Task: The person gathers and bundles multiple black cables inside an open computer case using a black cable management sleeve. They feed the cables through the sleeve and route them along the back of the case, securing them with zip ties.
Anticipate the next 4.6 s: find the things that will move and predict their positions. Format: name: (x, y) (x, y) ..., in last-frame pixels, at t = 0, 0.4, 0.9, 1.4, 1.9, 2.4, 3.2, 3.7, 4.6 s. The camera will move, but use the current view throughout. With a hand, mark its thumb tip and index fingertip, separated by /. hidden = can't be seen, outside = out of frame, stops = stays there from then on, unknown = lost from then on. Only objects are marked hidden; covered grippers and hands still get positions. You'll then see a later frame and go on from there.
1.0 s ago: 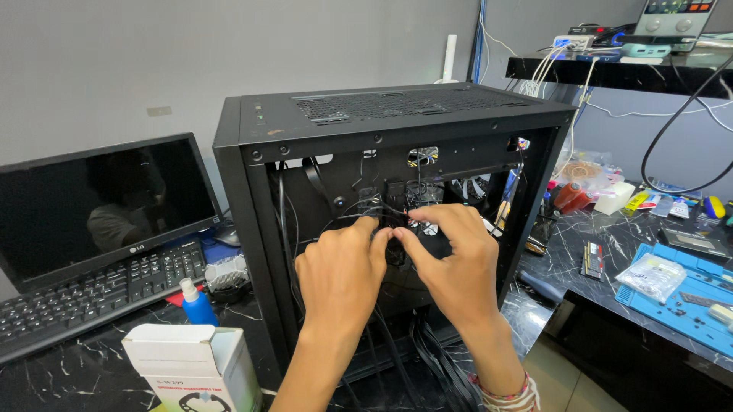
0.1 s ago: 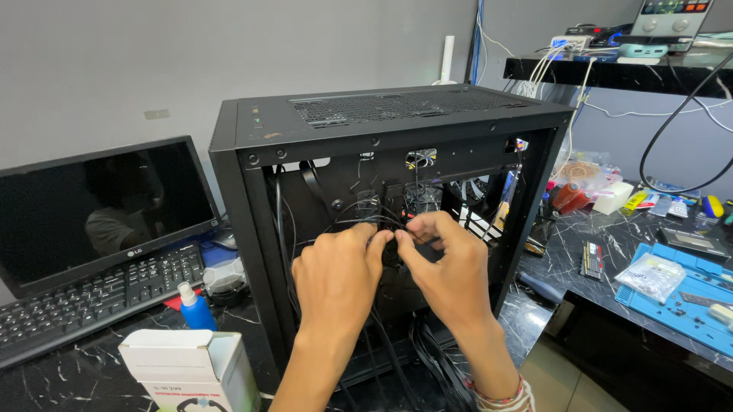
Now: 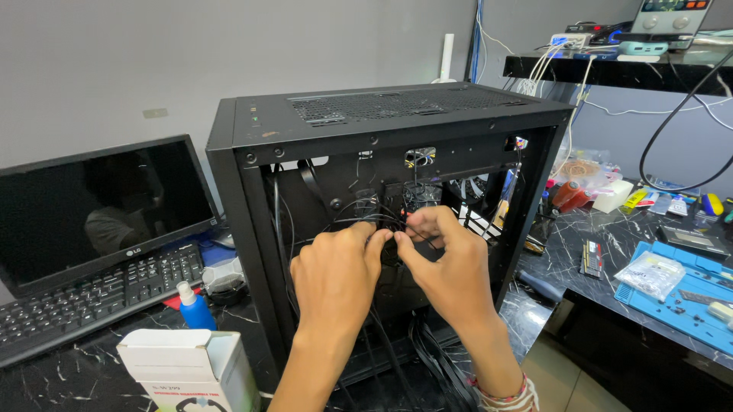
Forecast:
bundle of thin black cables: (384, 217) (382, 216) (373, 214) (378, 215) (377, 215) (380, 221) (380, 218) (379, 216) (370, 209)
left hand: (382, 236)/(370, 228) (379, 238)/(372, 230) (377, 270)/(371, 222) (380, 273)/(382, 242) (367, 280)/(362, 272) (380, 256)/(362, 279) (379, 245)/(359, 285) (394, 284)/(378, 295) (340, 198)/(349, 205)
right hand: (401, 232)/(410, 223) (401, 230)/(408, 221) (396, 232)/(404, 231) (396, 232)/(404, 232) (395, 233)/(407, 237) (409, 238)/(406, 229) (404, 236)/(405, 228) (394, 236)/(409, 211) (394, 225)/(390, 221)

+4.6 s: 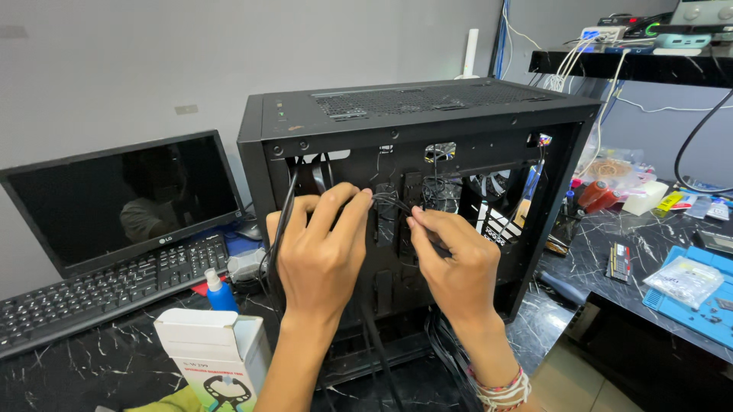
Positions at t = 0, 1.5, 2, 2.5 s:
bundle of thin black cables: (389, 201) (403, 201) (401, 216) (408, 214)
left hand: (361, 189)/(369, 196) (362, 180)/(394, 173) (370, 218)/(371, 221) (397, 196)/(378, 208)

